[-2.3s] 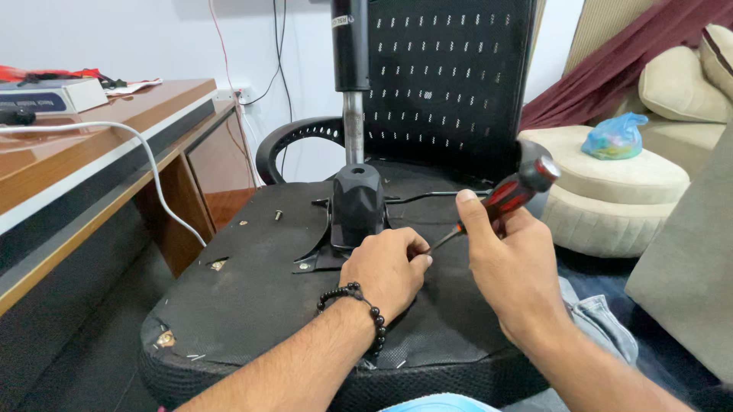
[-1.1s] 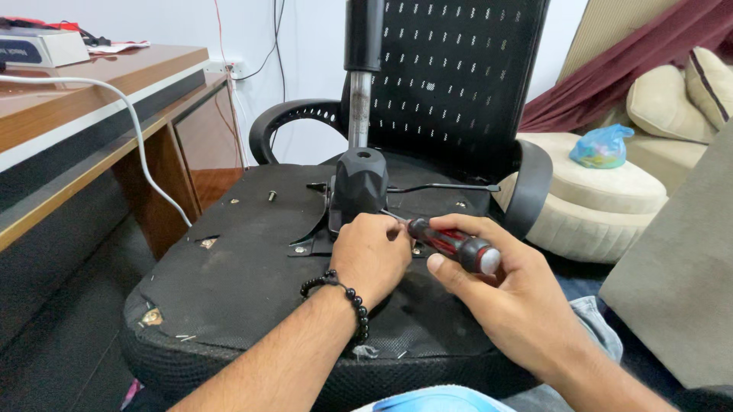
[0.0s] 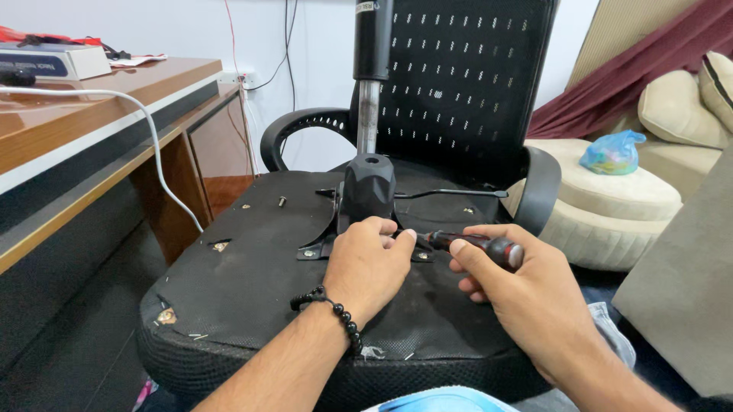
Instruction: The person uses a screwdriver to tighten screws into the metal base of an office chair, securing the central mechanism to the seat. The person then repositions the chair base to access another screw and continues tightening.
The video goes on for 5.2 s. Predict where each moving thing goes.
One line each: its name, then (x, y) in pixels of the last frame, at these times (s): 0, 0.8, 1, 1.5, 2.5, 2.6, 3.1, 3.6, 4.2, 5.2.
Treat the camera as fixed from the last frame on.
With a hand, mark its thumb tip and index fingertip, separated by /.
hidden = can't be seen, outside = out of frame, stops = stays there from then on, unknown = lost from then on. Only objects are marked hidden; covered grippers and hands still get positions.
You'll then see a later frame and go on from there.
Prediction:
red and black screwdriver: (456, 241) (459, 219) (462, 219) (484, 221) (396, 171) (391, 170) (362, 154) (355, 142) (381, 145) (349, 139)
black chair seat with metal mechanism and gas cylinder: (357, 240) (357, 240) (357, 240) (357, 240) (361, 246) (361, 248) (348, 254) (320, 237) (334, 239) (298, 234)
left hand: (410, 234)/(391, 226) (398, 204)/(338, 194) (406, 195)/(349, 183) (278, 159)/(319, 194) (245, 189)/(235, 199) (252, 208)/(225, 216) (252, 224)/(247, 249) (227, 250)/(235, 248) (241, 229)/(244, 245) (218, 254)/(229, 263)
right hand: (461, 241)/(462, 242) (491, 203)/(483, 218) (497, 206)/(490, 220) (462, 217)/(467, 206) (333, 196)/(384, 184) (330, 197)/(375, 187) (330, 197)/(360, 198) (327, 174)/(363, 177) (339, 174)/(375, 179) (333, 173)/(349, 170)

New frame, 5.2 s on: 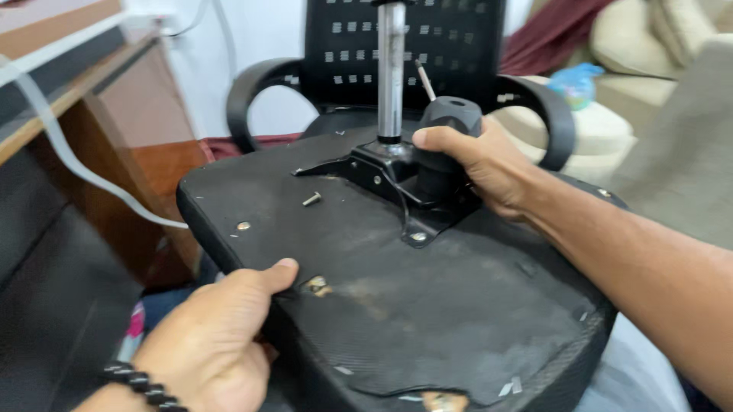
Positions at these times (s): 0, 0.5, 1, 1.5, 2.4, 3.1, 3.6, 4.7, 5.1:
red and black screwdriver: (432, 94) (491, 105) (486, 149) (495, 155) (514, 166) (476, 223) (488, 231) (489, 235) (484, 241)
black chair seat with metal mechanism and gas cylinder: (401, 215) (412, 213) (401, 199) (404, 204) (425, 204) stops
left hand: (289, 265)/(280, 273) (365, 286)/(361, 321) (257, 163)/(243, 173) (276, 183)/(216, 197) (370, 195)/(330, 187) (412, 198)/(394, 195) (442, 213)/(411, 206) (435, 209)/(416, 194) (433, 209)/(420, 207)
right hand: (422, 137)/(421, 132) (442, 135)/(448, 133) (436, 157)/(455, 153) (428, 172)/(464, 158) (483, 178)/(492, 149) (486, 248)/(482, 235) (476, 215)/(460, 233) (513, 206)/(462, 235) (483, 222)/(461, 232)

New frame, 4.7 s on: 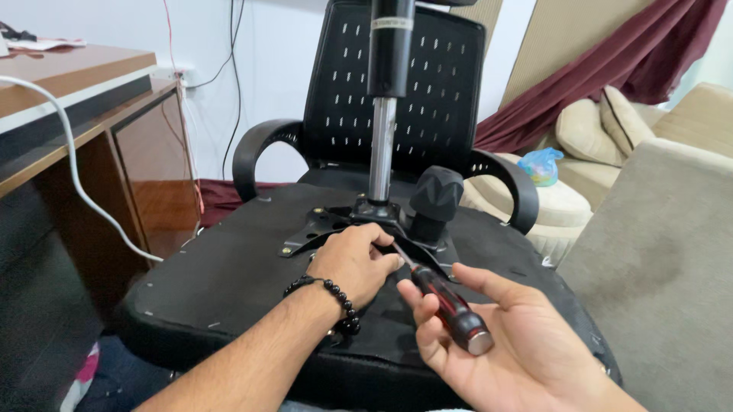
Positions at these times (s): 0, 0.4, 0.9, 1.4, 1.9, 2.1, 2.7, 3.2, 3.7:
red and black screwdriver: (435, 291) (433, 296) (426, 289) (434, 293) (447, 298) (451, 286) (437, 302) (444, 287) (431, 284)
left hand: (399, 262)/(387, 246) (398, 261)/(389, 258) (419, 248)/(418, 253) (418, 248)/(421, 245) (442, 257)/(444, 271) (441, 251)/(441, 268) (432, 254)/(400, 248) (444, 262)/(447, 292) (427, 250)/(421, 277)
right hand: (459, 268)/(412, 288) (433, 279)/(415, 285) (435, 266)/(410, 288) (449, 290)/(430, 304) (424, 327)/(452, 302) (453, 306)/(467, 313) (416, 346)/(427, 282) (453, 293)/(474, 324) (445, 313)/(449, 284)

